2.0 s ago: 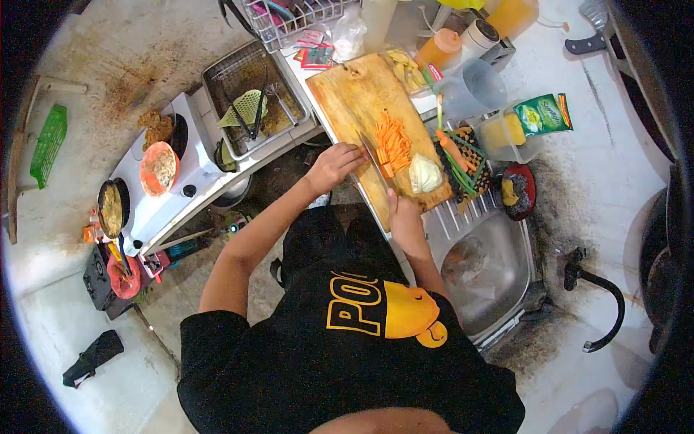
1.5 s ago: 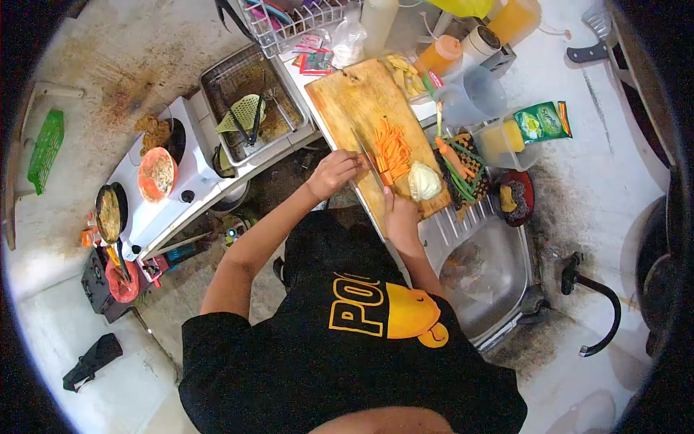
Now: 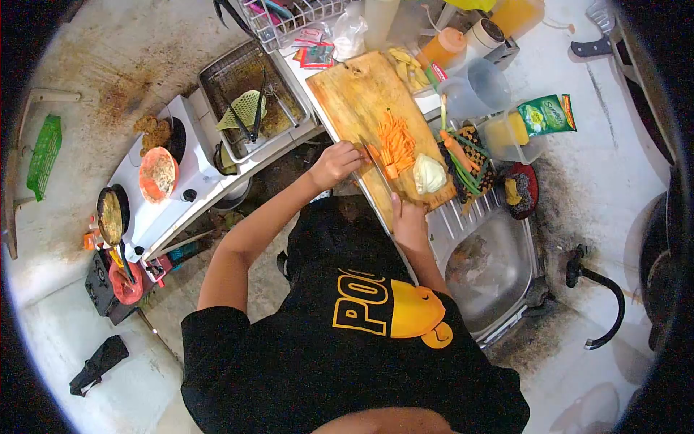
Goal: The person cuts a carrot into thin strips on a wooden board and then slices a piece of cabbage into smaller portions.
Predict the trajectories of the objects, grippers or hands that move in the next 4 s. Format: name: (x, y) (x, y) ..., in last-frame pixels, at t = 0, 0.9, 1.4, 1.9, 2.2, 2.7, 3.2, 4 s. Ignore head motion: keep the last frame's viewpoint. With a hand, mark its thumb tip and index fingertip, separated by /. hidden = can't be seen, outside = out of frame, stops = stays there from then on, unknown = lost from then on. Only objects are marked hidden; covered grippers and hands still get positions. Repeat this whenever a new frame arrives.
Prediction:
kitchen knife: (380, 171) (378, 172) (374, 163) (380, 174) (379, 174) (380, 168) (372, 160) (371, 160)
right hand: (393, 194)/(396, 208) (392, 195)/(396, 211) (387, 184)/(391, 201) (394, 196)/(397, 213) (395, 198)/(397, 214) (395, 187)/(395, 202) (385, 181)/(390, 201) (381, 177)/(384, 196)

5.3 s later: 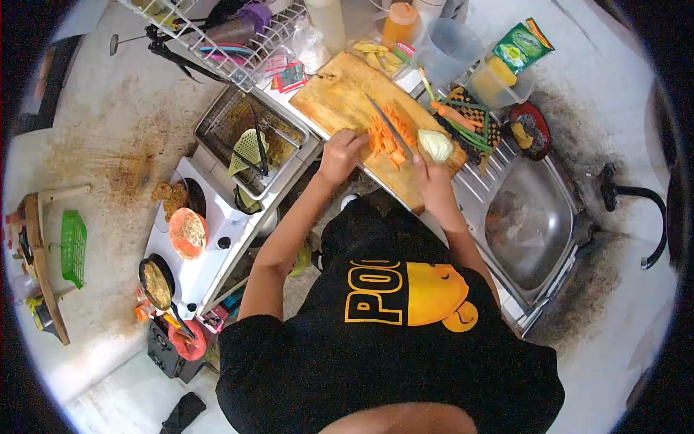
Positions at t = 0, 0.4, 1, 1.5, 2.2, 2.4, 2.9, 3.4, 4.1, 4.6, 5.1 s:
kitchen knife: (398, 135) (417, 140) (422, 163) (408, 180) (392, 169) (386, 166) (390, 171) (387, 172) (398, 169) (413, 178) (407, 174)
carrot slice: hidden (383, 154) (368, 151) (379, 169) (380, 168) (379, 170) (381, 170) (378, 172) (393, 171) stops
left hand: (357, 149)/(366, 137) (391, 149)/(376, 132) (367, 153)/(362, 145) (375, 173)/(364, 161) (380, 182)/(379, 171) (381, 184)/(379, 172) (379, 186)/(380, 174) (380, 185)/(380, 175) (389, 187)/(393, 175) stops
right hand: (415, 156)/(420, 176) (426, 169)/(424, 183) (431, 185)/(434, 189) (435, 209)/(419, 185) (419, 186)/(398, 169) (416, 183)/(390, 166) (418, 189)/(395, 172) (413, 190)/(386, 169) (421, 190)/(400, 166) (444, 211)/(427, 186) (437, 199)/(423, 177)

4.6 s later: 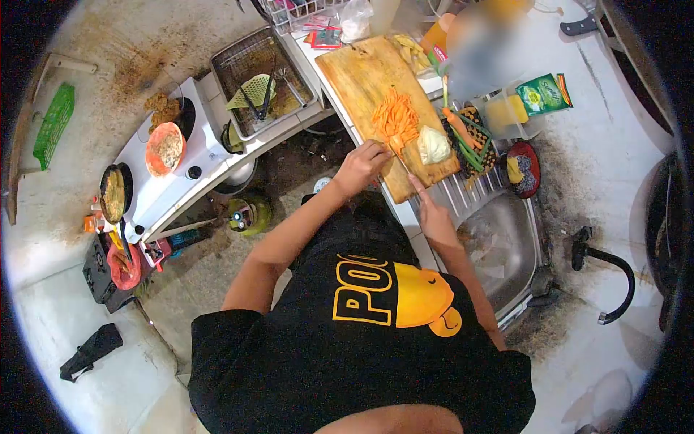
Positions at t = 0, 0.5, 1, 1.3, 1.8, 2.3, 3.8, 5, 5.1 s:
kitchen knife: (403, 165) (402, 157) (398, 151) (392, 152) stops
right hand: (422, 207)/(414, 176) (420, 192)/(415, 164) (411, 183)/(405, 154) (411, 184)/(398, 156) (410, 182)/(400, 153) (412, 186)/(402, 155) (404, 185)/(397, 151) (404, 191)/(398, 159) (405, 192)/(397, 160)

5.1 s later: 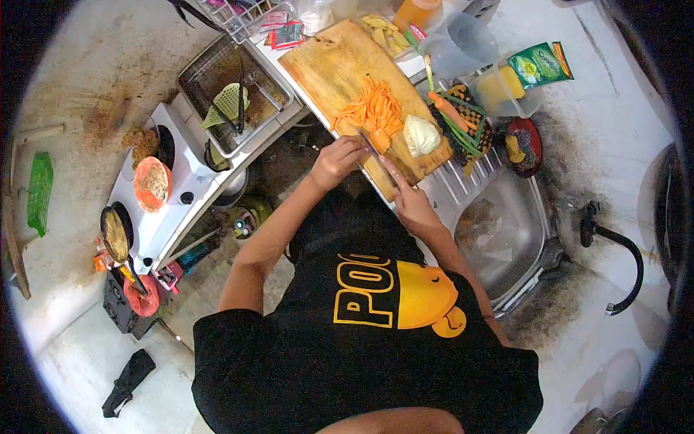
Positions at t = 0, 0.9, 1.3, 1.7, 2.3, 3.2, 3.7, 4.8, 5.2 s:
kitchen knife: (378, 157) (406, 148) (412, 154) (410, 165) (388, 157) (352, 150) (366, 134) (355, 136) (358, 130)
carrot slice: (380, 140) (380, 140) (380, 140) (381, 124) (363, 90) (334, 63) (302, 106) (344, 106) (342, 107)
left hand: (358, 160)/(364, 148) (380, 158)/(373, 130) (384, 149)/(379, 126) (383, 134)/(376, 115) (360, 94)/(358, 86) (325, 62)/(328, 55) (295, 101)/(302, 96) (326, 125)/(340, 105) (334, 128)/(344, 104)
right hand: (398, 194)/(386, 161) (419, 184)/(416, 148) (418, 194)/(424, 155) (419, 207)/(421, 168) (403, 185)/(394, 158) (367, 173)/(357, 146) (377, 159)/(374, 130) (357, 167)/(361, 139) (370, 164)/(365, 129)

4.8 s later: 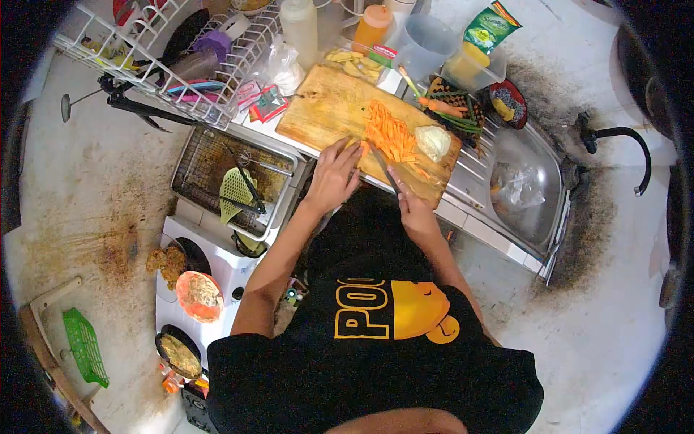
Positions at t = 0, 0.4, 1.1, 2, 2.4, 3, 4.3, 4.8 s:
kitchen knife: (386, 169) (388, 163) (404, 162) (396, 160) (392, 159) (395, 162) (387, 164) (384, 161)
left hand: (355, 171)/(359, 148) (362, 171)/(361, 146) (362, 161)/(364, 148) (366, 167)/(367, 153) (364, 167)/(366, 153) (365, 167)/(367, 156) (366, 158)/(364, 156) (363, 158)/(364, 159)
right hand: (401, 195)/(393, 170) (411, 187)/(395, 160) (438, 183)/(421, 164) (429, 180)/(404, 160) (428, 177)/(400, 158) (429, 184)/(405, 164) (416, 188)/(395, 165) (409, 186)/(390, 160)

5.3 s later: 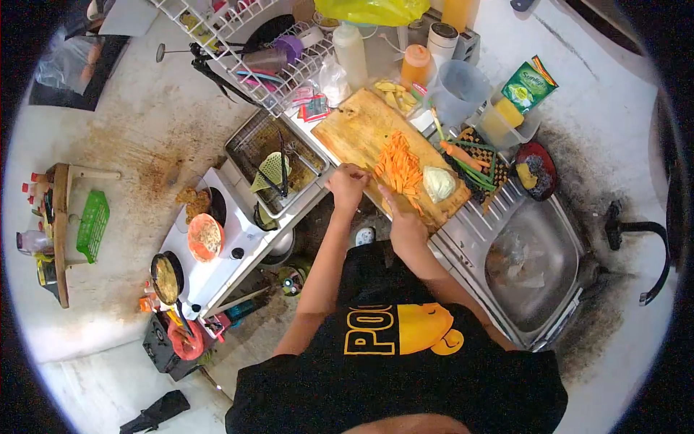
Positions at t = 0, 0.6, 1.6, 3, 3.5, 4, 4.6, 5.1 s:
kitchen knife: (381, 187) (426, 187) (428, 193) (378, 187) (374, 174) (375, 183) (413, 190) (420, 203)
carrot slice: hidden hidden (387, 146) (371, 177) (370, 176) (370, 176) hidden hidden
left hand: (367, 177)/(366, 175) (409, 189)/(392, 151) (387, 145)/(386, 146) (354, 198)/(370, 176) (350, 195)/(367, 177) (353, 197)/(367, 177) (374, 194)/(378, 167) (411, 166)/(411, 159)
right hand: (398, 217)/(384, 185) (429, 214)/(432, 186) (426, 219)/(433, 204) (382, 221)/(382, 191) (378, 197)/(381, 172) (377, 221)/(379, 193) (411, 219)/(418, 193) (409, 235)/(423, 210)

